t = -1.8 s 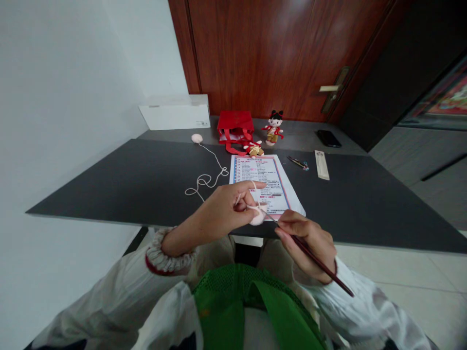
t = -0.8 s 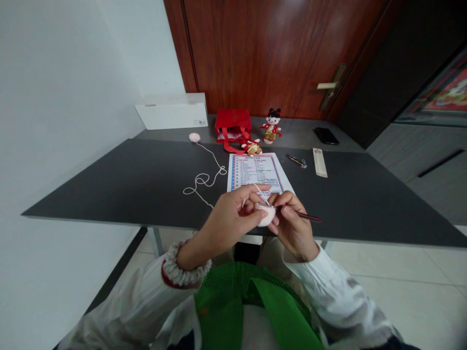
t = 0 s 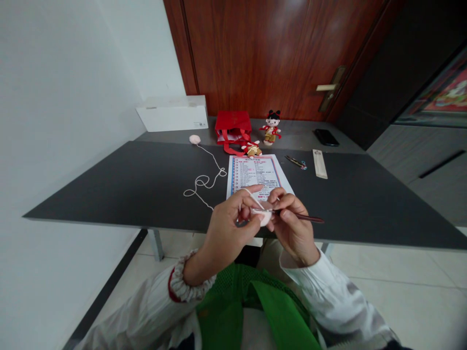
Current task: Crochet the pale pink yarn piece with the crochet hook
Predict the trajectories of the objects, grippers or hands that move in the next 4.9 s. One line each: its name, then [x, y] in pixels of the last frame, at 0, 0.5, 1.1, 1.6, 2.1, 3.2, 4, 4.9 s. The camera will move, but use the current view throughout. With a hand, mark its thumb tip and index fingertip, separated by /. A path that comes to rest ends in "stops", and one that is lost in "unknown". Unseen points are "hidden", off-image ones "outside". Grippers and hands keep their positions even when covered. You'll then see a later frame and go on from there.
dark red crochet hook: [292, 215] [312, 225] [311, 243] [302, 244] [302, 235] [305, 237] [305, 250] [300, 245]
left hand: [261, 216]/[264, 207] [257, 216]/[257, 215] [257, 214]/[259, 208] [257, 213]/[260, 201] [260, 219]/[261, 215] [260, 219]/[264, 209] [260, 220]/[266, 206] [260, 220]/[264, 205]
right hand: [282, 213]/[280, 212] [286, 223]/[290, 223] [279, 231]/[283, 233] [276, 230]/[279, 232] [280, 226]/[284, 230] [282, 230]/[286, 234] [279, 237]/[281, 240] [277, 233]/[281, 237]

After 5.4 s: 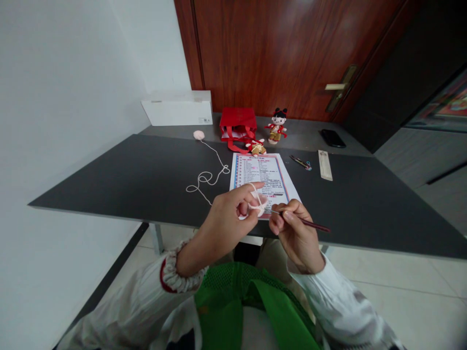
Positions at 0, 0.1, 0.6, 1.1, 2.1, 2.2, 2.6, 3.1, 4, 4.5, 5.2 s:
dark red crochet hook: [298, 220] [297, 220] [303, 236] [302, 242] [312, 226] [315, 230] [317, 256] [303, 253] [305, 236] [311, 254] [304, 226]
pale pink crochet piece: [258, 207] [258, 207] [262, 217] [265, 222] [260, 227] [260, 227] [260, 222] [264, 227] [257, 216] [256, 227] [256, 234]
left hand: [256, 210]/[267, 194] [256, 211]/[265, 199] [263, 216]/[258, 215] [269, 222]/[273, 198] [265, 224]/[270, 203] [264, 224]/[270, 203] [263, 220]/[269, 209] [268, 225]/[274, 204] [262, 210]/[263, 197] [263, 220]/[267, 204] [262, 229]/[271, 214]
right hand: [283, 211]/[288, 220] [283, 213]/[287, 220] [282, 229]/[285, 230] [278, 232]/[281, 232] [289, 228]/[293, 229] [288, 229]/[294, 232] [281, 239]/[281, 247] [275, 238]/[279, 239] [279, 222]/[283, 227] [280, 236]/[283, 240] [288, 223]/[296, 230]

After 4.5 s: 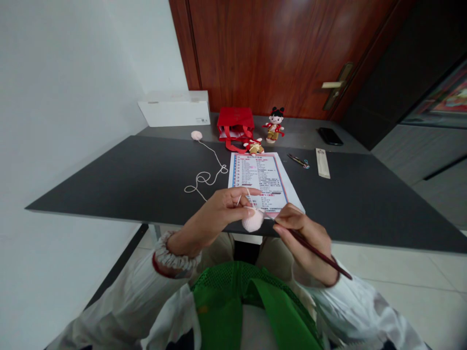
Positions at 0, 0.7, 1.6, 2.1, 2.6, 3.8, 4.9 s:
dark red crochet hook: [306, 245] [299, 218] [295, 234] [309, 224] [315, 233] [311, 223] [301, 261]
pale pink crochet piece: [252, 221] [253, 228] [259, 218] [254, 225] [250, 242] [257, 221] [256, 217]
left hand: [259, 213]/[263, 198] [258, 222]/[268, 208] [266, 212]/[270, 193] [258, 221]/[270, 204] [254, 236]/[272, 227] [257, 217]/[260, 218] [257, 215]/[257, 215]
right hand: [277, 229]/[279, 232] [284, 216]/[292, 223] [272, 218]/[275, 221] [283, 219]/[288, 223] [287, 236]/[294, 237] [282, 218]/[288, 224] [272, 235]/[272, 242]

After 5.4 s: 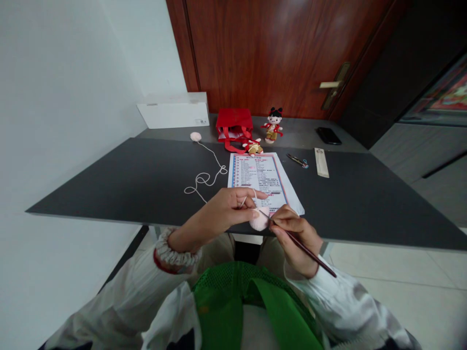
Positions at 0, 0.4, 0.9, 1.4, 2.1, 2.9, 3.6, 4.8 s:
dark red crochet hook: [296, 241] [289, 219] [306, 219] [309, 244] [278, 241] [310, 243] [289, 212] [309, 226]
pale pink crochet piece: [259, 220] [257, 223] [254, 224] [255, 219] [253, 209] [252, 221] [256, 223] [252, 230]
left hand: [262, 217]/[268, 207] [260, 218]/[262, 213] [258, 220]/[263, 213] [256, 215]/[253, 219] [257, 203]/[257, 191] [257, 215]/[261, 209] [260, 219]/[265, 213] [256, 226]/[268, 211]
right hand: [272, 232]/[276, 232] [277, 214]/[282, 220] [281, 220]/[287, 223] [274, 230]/[275, 235] [260, 216]/[259, 219] [275, 230]/[277, 233] [274, 209]/[281, 217] [281, 224]/[287, 226]

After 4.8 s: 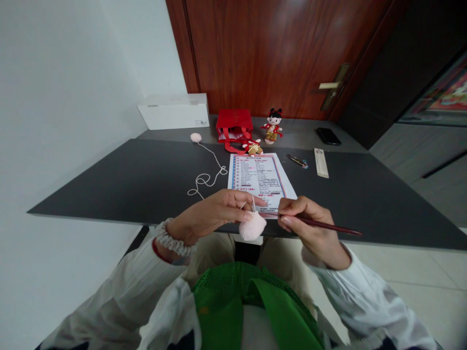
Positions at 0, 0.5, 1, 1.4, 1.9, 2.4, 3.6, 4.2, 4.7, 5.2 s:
dark red crochet hook: [309, 222] [307, 220] [301, 215] [312, 225] [297, 254] [285, 253] [297, 210] [311, 239] [288, 249] [296, 222]
pale pink crochet piece: [252, 227] [246, 237] [255, 218] [254, 215] [255, 209] [259, 211] [258, 218] [256, 212] [258, 216] [256, 205]
left hand: [256, 222]/[268, 208] [251, 229]/[266, 223] [258, 213]/[261, 211] [257, 211]/[258, 210] [256, 207]/[263, 200] [261, 206]/[266, 195] [262, 214]/[264, 210] [257, 208]/[264, 196] [264, 212]/[269, 196] [260, 198]/[260, 181]
right hand: [281, 221]/[287, 222] [284, 223]/[293, 226] [278, 208]/[284, 215] [278, 215]/[285, 222] [269, 227]/[268, 236] [268, 226]/[264, 233] [284, 208]/[289, 213] [275, 222]/[278, 230] [265, 225]/[260, 231] [268, 206]/[271, 211]

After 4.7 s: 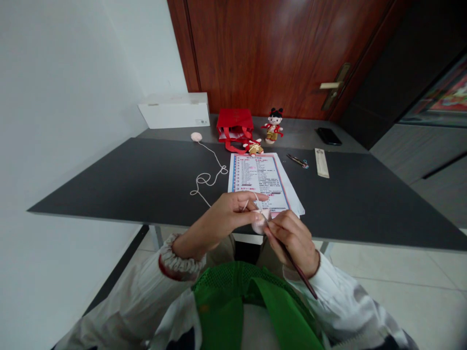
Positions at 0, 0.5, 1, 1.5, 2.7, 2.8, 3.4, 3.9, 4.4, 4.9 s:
dark red crochet hook: [289, 256] [297, 229] [309, 227] [313, 233] [313, 242] [312, 237] [294, 216] [304, 215] [289, 212] [298, 241]
pale pink crochet piece: [260, 222] [257, 211] [256, 217] [255, 227] [252, 235] [253, 236] [259, 225] stops
left hand: [266, 219]/[270, 202] [261, 204]/[262, 186] [260, 211]/[259, 214] [259, 223]/[266, 212] [257, 230]/[270, 217] [258, 230]/[270, 219] [262, 222]/[271, 209] [261, 219]/[266, 213] [265, 222]/[270, 200] [266, 223]/[272, 197]
right hand: [266, 231]/[262, 238] [270, 212]/[273, 218] [280, 218]/[285, 225] [281, 228]/[286, 231] [282, 234]/[288, 238] [283, 231]/[289, 235] [280, 209]/[290, 219] [283, 210]/[291, 218] [278, 207]/[285, 217] [269, 225]/[274, 230]

